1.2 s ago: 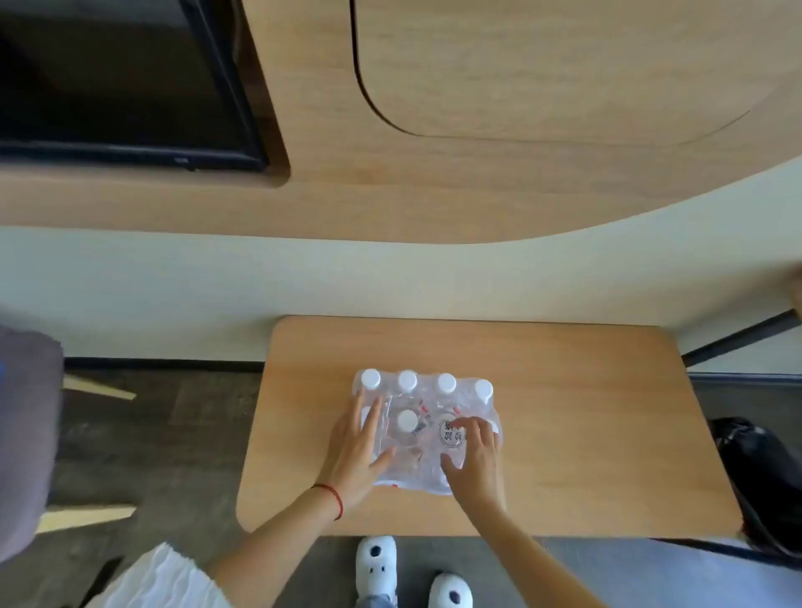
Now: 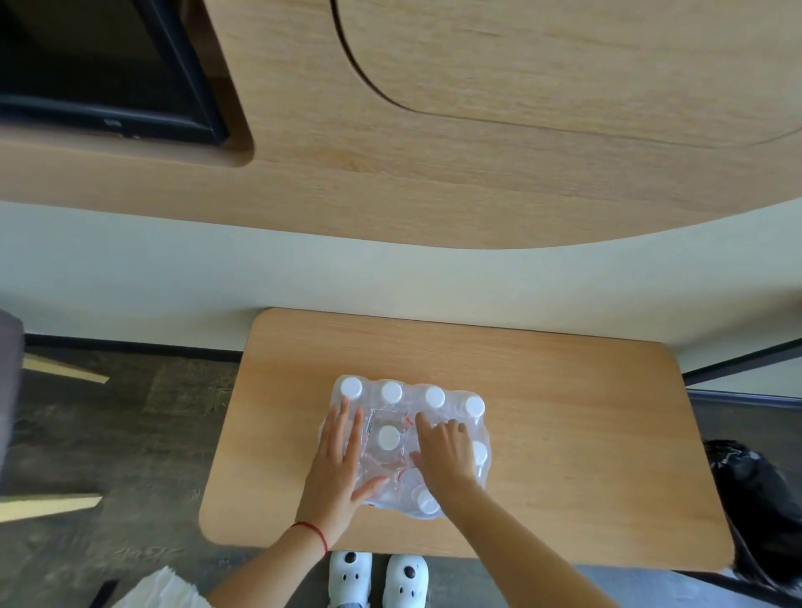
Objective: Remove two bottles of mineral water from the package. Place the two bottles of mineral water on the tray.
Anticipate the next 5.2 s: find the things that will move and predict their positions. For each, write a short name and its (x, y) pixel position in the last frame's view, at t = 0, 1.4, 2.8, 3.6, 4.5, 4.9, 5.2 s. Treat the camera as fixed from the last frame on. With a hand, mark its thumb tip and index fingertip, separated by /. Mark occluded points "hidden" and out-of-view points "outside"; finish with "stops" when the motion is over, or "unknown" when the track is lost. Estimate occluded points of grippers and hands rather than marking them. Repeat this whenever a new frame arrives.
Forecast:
clear water bottle with white cap and red label: hidden (313, 426) (634, 448) hidden outside outside outside
left hand: (390, 487)/(363, 410) (352, 444)/(345, 391) (767, 476)/(688, 390) unknown
right hand: (413, 439)/(422, 412) (389, 467)/(387, 427) outside unknown

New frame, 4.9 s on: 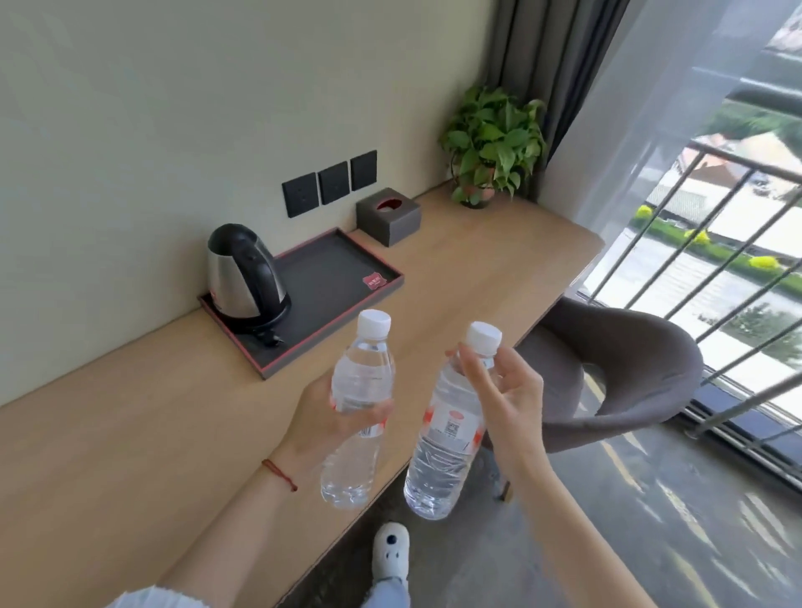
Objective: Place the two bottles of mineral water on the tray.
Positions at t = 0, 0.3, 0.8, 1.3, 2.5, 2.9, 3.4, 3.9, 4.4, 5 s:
clear water bottle with white cap and red label: (357, 411) (380, 335) (375, 301) (381, 296) (385, 297) (384, 294) (348, 245) (315, 223) (310, 219) (306, 216)
clear water bottle with white cap and red label: (451, 424) (437, 325) (416, 281) (413, 276) (331, 217) (326, 211) stops
left hand: (392, 407)/(380, 381) (408, 335)/(390, 317) (405, 292)/(371, 296) (412, 288)/(364, 279) (388, 279)/(375, 281) (392, 280)/(374, 281) (349, 225)/(329, 227) (317, 204)/(296, 201) (305, 203)/(292, 195) (296, 199)/(286, 189)
right hand: (461, 350)/(455, 344) (435, 282)/(431, 287) (409, 275)/(414, 266) (404, 269)/(407, 255) (325, 184)/(315, 187) (324, 178)/(307, 178) stops

